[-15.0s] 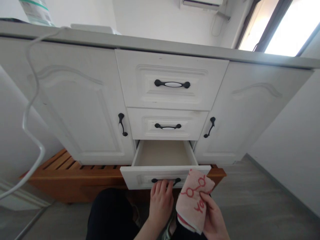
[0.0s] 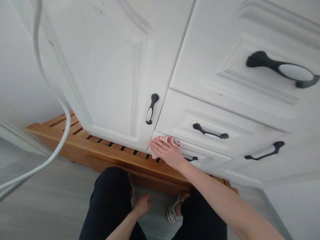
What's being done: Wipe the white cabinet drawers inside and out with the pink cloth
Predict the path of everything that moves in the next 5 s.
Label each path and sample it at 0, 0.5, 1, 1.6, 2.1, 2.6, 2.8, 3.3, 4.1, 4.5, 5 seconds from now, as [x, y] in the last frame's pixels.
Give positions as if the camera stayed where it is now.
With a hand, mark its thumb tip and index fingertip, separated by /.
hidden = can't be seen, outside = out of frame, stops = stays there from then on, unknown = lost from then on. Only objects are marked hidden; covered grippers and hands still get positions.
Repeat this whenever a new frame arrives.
pink cloth with red print: [164, 145] [211, 161] [204, 181] [164, 148] [161, 158] [200, 173] [221, 176] [208, 174] [189, 219] [188, 213] [185, 219]
right hand: [162, 154]/[151, 147] [210, 166]/[196, 160] [211, 180]/[201, 171] [158, 154]/[150, 148] [157, 164]/[152, 161] [200, 176]/[191, 174] [216, 178]/[207, 174] [203, 174]/[198, 166] [204, 213]/[194, 206] [199, 217]/[189, 200] [192, 214]/[188, 207]

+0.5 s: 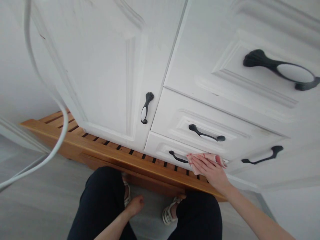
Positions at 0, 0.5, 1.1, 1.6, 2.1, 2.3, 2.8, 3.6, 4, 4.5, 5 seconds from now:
pink cloth with red print: [206, 162] [198, 182] [159, 147] [156, 157] [196, 173] [216, 177] [204, 175] [182, 220] [181, 214] [177, 221] [174, 224]
right hand: [205, 167]/[191, 161] [205, 181]/[195, 171] [153, 153]/[145, 147] [152, 163]/[147, 160] [195, 177]/[186, 174] [211, 179]/[202, 174] [199, 174]/[194, 166] [197, 215]/[187, 207] [191, 219]/[182, 201] [185, 215]/[182, 208] [183, 212]/[184, 208]

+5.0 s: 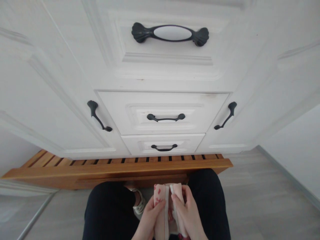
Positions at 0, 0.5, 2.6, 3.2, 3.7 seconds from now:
pink cloth with red print: [168, 208] [166, 207] [161, 191] [168, 192] hidden
left hand: [166, 200]/[165, 193] [158, 203]/[160, 199] [162, 197]/[157, 183] [175, 204]/[165, 183] [178, 178]/[171, 157]
right hand: [174, 195]/[176, 191] [192, 189]/[174, 192] [162, 212]/[161, 188] [166, 205]/[168, 186] unknown

